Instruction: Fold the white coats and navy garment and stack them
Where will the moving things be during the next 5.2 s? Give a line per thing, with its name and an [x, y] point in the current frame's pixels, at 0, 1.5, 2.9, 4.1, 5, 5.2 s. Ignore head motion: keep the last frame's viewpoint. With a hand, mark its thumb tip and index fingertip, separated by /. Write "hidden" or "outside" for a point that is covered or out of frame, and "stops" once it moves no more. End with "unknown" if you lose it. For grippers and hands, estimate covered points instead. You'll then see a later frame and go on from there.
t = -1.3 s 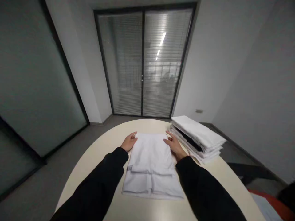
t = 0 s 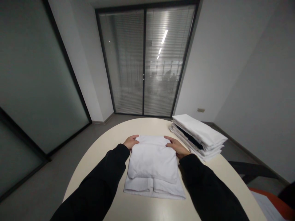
white coat: [153, 165] [153, 152] [152, 149] [153, 151] [155, 151] [155, 151]
left hand: [141, 142]/[140, 136] [139, 165]/[142, 155] [141, 159]/[142, 158] [143, 169]/[144, 164] [144, 170]/[145, 166] [144, 170]/[145, 167]
right hand: [165, 145]/[163, 137] [168, 167]/[166, 160] [169, 163]/[166, 158] [173, 172]/[163, 167] [176, 160]/[173, 156] [175, 153]/[176, 148]

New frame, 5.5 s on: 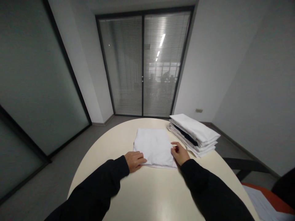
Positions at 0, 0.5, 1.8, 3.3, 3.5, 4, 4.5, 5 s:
white coat: [154, 147] [152, 146] [152, 146] [152, 146] [152, 149] [152, 155] [153, 163] [153, 165]
left hand: [143, 164]/[145, 162] [142, 157]/[143, 144] [144, 164]/[141, 163] [143, 162]/[150, 152] [146, 167]/[150, 160] [144, 169]/[148, 153] [145, 155]/[147, 143] [150, 151]/[152, 140]
right hand: [172, 149]/[171, 144] [162, 160]/[161, 148] [159, 166]/[151, 157] [159, 162]/[152, 155] [159, 162]/[154, 159] [160, 165]/[157, 151] [157, 155]/[155, 145] [152, 151]/[152, 141]

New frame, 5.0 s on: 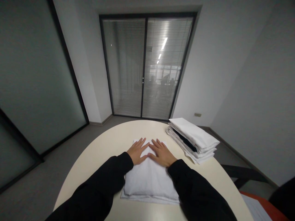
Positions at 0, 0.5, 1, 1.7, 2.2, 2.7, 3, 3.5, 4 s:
left hand: [147, 155]/[150, 143] [143, 152]/[139, 142] [137, 150]/[130, 140] [138, 158]/[140, 144] [137, 158]/[140, 145] unknown
right hand: [149, 156]/[149, 144] [155, 153]/[159, 143] [159, 152]/[161, 143] [164, 157]/[161, 146] [164, 160]/[160, 152] [164, 154]/[162, 150] [164, 157]/[162, 154] [168, 149]/[162, 150] [146, 167]/[145, 152]

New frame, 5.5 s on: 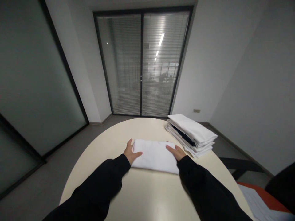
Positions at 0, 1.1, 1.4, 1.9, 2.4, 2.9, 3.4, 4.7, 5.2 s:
white coat: [154, 155] [155, 149] [164, 132] [189, 117] [191, 122] stops
left hand: [143, 153]/[132, 140] [135, 143]/[134, 137] [136, 145]/[135, 140] [136, 146]/[136, 140] [136, 147]/[135, 141] [136, 148]/[137, 142] [137, 149]/[137, 144] [143, 151]/[144, 144] unknown

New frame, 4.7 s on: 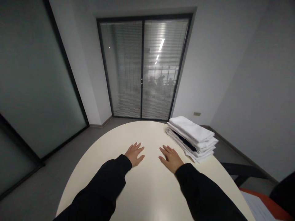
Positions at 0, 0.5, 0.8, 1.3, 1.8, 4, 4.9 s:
white coat: [191, 129] [191, 129] [191, 129] [191, 129] [190, 128] [140, 183] [133, 184]
white coat: [190, 136] [190, 136] [190, 136] [190, 136] [190, 136] [189, 123] [170, 148]
right hand: [160, 157]/[160, 148] [160, 158]/[160, 148] [160, 157]/[160, 148] [176, 143]/[174, 137] [194, 133]/[195, 132] [209, 121]/[201, 122] [160, 146]/[159, 152]

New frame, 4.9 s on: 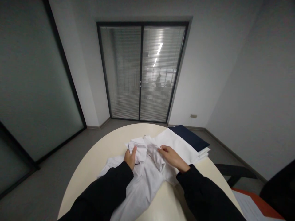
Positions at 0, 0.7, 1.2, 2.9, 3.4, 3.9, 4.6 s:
white coat: [134, 184] [140, 193] [137, 198] hidden [103, 156] stops
white coat: [168, 150] [149, 149] [137, 155] hidden [144, 177] [145, 189] [144, 188]
navy garment: [190, 138] [190, 138] [186, 137] hidden [134, 140] stops
white coat: [202, 152] [202, 152] [202, 152] [202, 152] [187, 135] [175, 155] [174, 161]
white coat: [201, 158] [201, 158] [201, 158] [201, 158] [201, 158] [201, 158] [187, 145]
left hand: [137, 146]/[137, 145] [132, 132]/[127, 125] [144, 134]/[142, 122] unknown
right hand: [159, 149]/[158, 154] [171, 142]/[169, 144] [191, 139]/[190, 139] [175, 147]/[174, 141] [189, 139]/[189, 139] [196, 142]/[196, 141] [173, 138]/[172, 145]

